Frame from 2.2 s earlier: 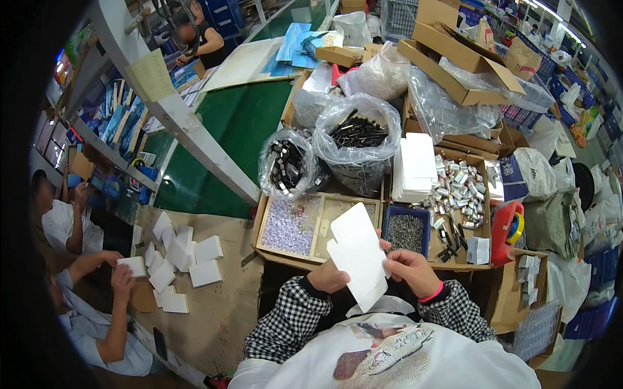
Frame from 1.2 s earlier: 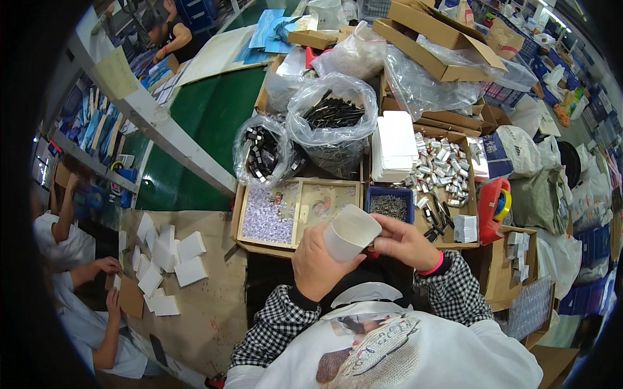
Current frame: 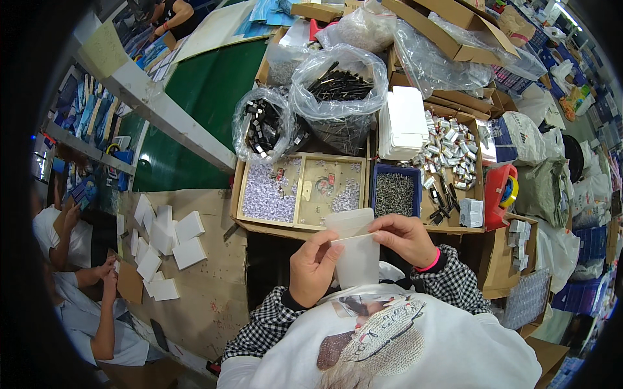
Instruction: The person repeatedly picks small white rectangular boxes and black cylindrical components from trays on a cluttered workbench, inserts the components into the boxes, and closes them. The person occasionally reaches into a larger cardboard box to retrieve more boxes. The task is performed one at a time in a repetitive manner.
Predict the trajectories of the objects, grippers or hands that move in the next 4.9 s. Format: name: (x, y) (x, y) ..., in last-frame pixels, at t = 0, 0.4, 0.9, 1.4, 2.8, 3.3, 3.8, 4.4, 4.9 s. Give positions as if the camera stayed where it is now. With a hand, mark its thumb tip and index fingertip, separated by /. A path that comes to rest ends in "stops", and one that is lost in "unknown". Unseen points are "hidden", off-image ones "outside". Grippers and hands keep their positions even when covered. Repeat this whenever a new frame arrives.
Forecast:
small white cardboard box: (356, 256) (355, 257) (366, 266) (358, 241) (361, 263) (355, 251) (365, 246) (367, 244) (363, 239)
piece of clear tape: hidden hidden hidden hidden hidden hidden (499, 215) (495, 225) (481, 230)
left hand: (340, 248)/(335, 234) (337, 244)/(335, 228) (351, 254)/(355, 240) (372, 257)/(337, 211) (353, 255)/(352, 237) (342, 228)/(342, 222) (356, 223)/(354, 215) (361, 229)/(361, 213) (354, 225)/(353, 208)
right hand: (375, 240)/(368, 226) (373, 238)/(366, 222) (374, 249)/(368, 233) (363, 227)/(357, 212) (374, 252)/(371, 240) (504, 224)/(502, 220) (506, 215)/(500, 215) (500, 231)/(497, 229) (484, 236)/(483, 231)

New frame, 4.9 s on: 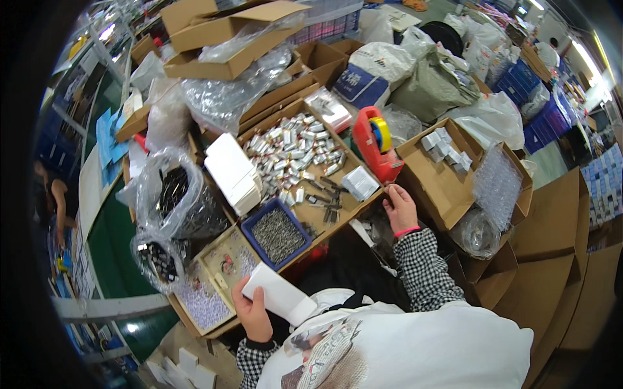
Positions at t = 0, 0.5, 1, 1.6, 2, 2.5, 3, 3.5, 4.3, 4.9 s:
small white cardboard box: (275, 293) (287, 301) (270, 307) (280, 311) (269, 311) (304, 310) (294, 294) (299, 283) (288, 294) (272, 302)
small grey-white packet: hidden hidden hidden hidden (356, 185) (356, 185) (359, 184) (359, 183) (317, 175) (317, 167)
piece of clear tape: (386, 186) (288, 275) (267, 299) hidden hidden hidden hidden hidden hidden hidden
left hand: (259, 289)/(248, 276) (277, 300)/(267, 287) (272, 311)/(249, 298) (270, 316)/(259, 301) (244, 303)/(236, 297) (309, 328)/(286, 287) (304, 319)/(293, 283) (310, 307)/(300, 271) (306, 318)/(288, 282) (273, 328)/(278, 283)
right hand: (393, 189)/(390, 185) (292, 278)/(290, 257) (269, 297)/(272, 276) (271, 302)/(275, 285) (279, 313)/(274, 295) (297, 303)/(290, 294) (364, 174)/(359, 172) (366, 180)/(360, 173) (323, 167)/(312, 170) (322, 160)/(317, 157)

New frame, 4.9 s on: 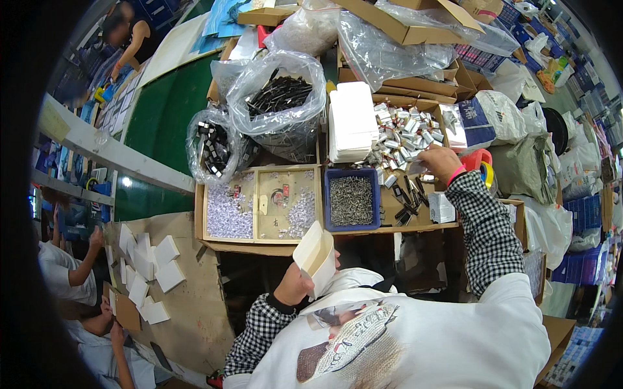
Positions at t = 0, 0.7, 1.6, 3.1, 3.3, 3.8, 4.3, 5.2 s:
small white cardboard box: (316, 259) (316, 265) (312, 275) (335, 293) (325, 285) (305, 269) (298, 272) (288, 275)
small grey-white packet: (417, 167) (328, 228) hidden hidden hidden hidden hidden hidden
black cylindrical component: hidden hidden hidden (401, 183) (404, 179) (297, 273) (284, 280) hidden
left hand: (307, 284)/(328, 243) (295, 262)/(338, 258) (285, 274)/(336, 257) (328, 329)/(350, 266) (318, 323)/(336, 257) (310, 306)/(312, 240) (297, 306)/(306, 241) (290, 302)/(297, 244)
right hand: (423, 165)/(420, 159) (342, 230)/(336, 216) (359, 215)/(342, 201) (401, 188)/(405, 182) (403, 185)/(404, 175) (308, 283)/(303, 270) (290, 269)/(289, 261) (292, 258)/(288, 249)

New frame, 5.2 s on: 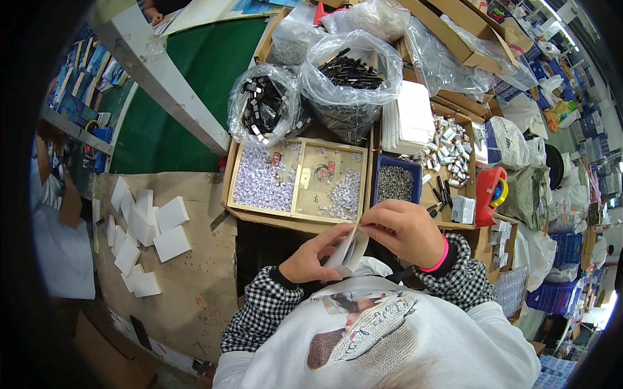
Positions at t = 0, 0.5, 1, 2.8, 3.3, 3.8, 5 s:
small white cardboard box: (349, 251) (350, 254) (340, 261) (344, 250) (282, 250) (273, 256) (315, 244)
tiny pale plastic parts: hidden hidden hidden hidden (328, 178) (307, 167) (332, 209)
left hand: (342, 281)/(349, 222) (346, 283)/(358, 232) (328, 269)/(358, 249) (345, 265)/(342, 242) (289, 264)/(280, 246) (280, 270)/(271, 253) (321, 263)/(285, 225)
right hand: (366, 232)/(366, 222) (380, 253)/(375, 239) (362, 276)/(349, 245) (359, 233)/(354, 226) (334, 181)/(333, 175) (312, 171)/(311, 166) (330, 220)/(331, 206)

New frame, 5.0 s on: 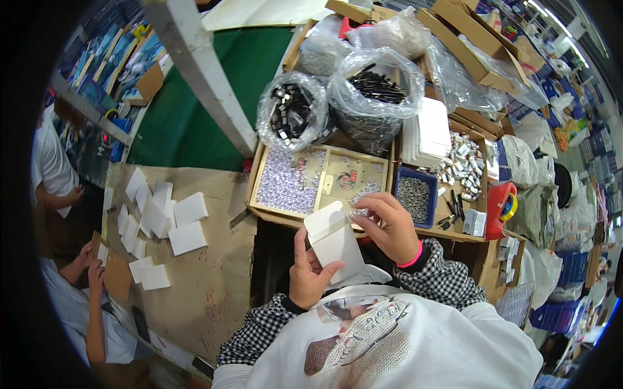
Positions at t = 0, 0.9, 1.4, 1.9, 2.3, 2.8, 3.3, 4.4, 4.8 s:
small white cardboard box: (336, 246) (383, 256) (388, 262) (389, 259) (386, 263) (382, 260) (386, 261) (398, 258) (408, 255)
left hand: (341, 265)/(308, 226) (369, 241)/(374, 229) (378, 252)/(378, 235) (396, 264)/(370, 215) (383, 263)/(384, 234) (376, 259)/(378, 241) (382, 262)/(380, 240) (394, 246)/(396, 241) (403, 244)/(405, 238)
right hand: (355, 222)/(357, 209) (398, 242)/(393, 229) (404, 253)/(395, 241) (399, 246)/(393, 236) (399, 257)/(391, 238) (399, 258)/(395, 239) (403, 258)/(400, 240) (504, 233)/(501, 234) (503, 229)/(498, 231)

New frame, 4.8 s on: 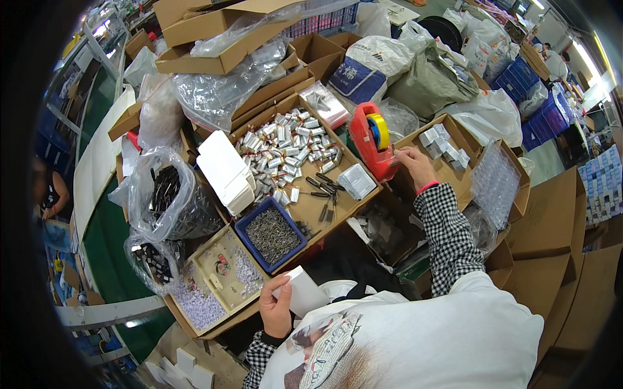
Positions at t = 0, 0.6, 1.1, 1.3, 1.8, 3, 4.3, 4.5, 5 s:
small white cardboard box: (302, 292) (298, 292) (288, 297) (292, 302) (278, 310) (188, 388) hidden hidden hidden
small white cardboard box: hidden (223, 165) (223, 165) (223, 165) (223, 165) (223, 165) (232, 225) (236, 292) (248, 288)
piece of clear tape: (392, 154) (395, 170) (340, 222) (301, 268) (273, 301) hidden hidden hidden hidden
left hand: (287, 288)/(286, 281) (291, 295)/(284, 281) (282, 299)/(272, 284) (286, 302)/(275, 287) (279, 315)/(262, 299) outside (218, 300)/(211, 276) (238, 327)/(237, 263) (278, 300)/(222, 275)
right hand: (397, 151)/(395, 156) (401, 169)/(398, 172) (344, 224)/(342, 224) (305, 269)/(299, 250) (274, 302)/(275, 281) (258, 325)/(257, 322) (251, 205)/(252, 210) (256, 266)/(255, 268) (259, 279)/(239, 260)

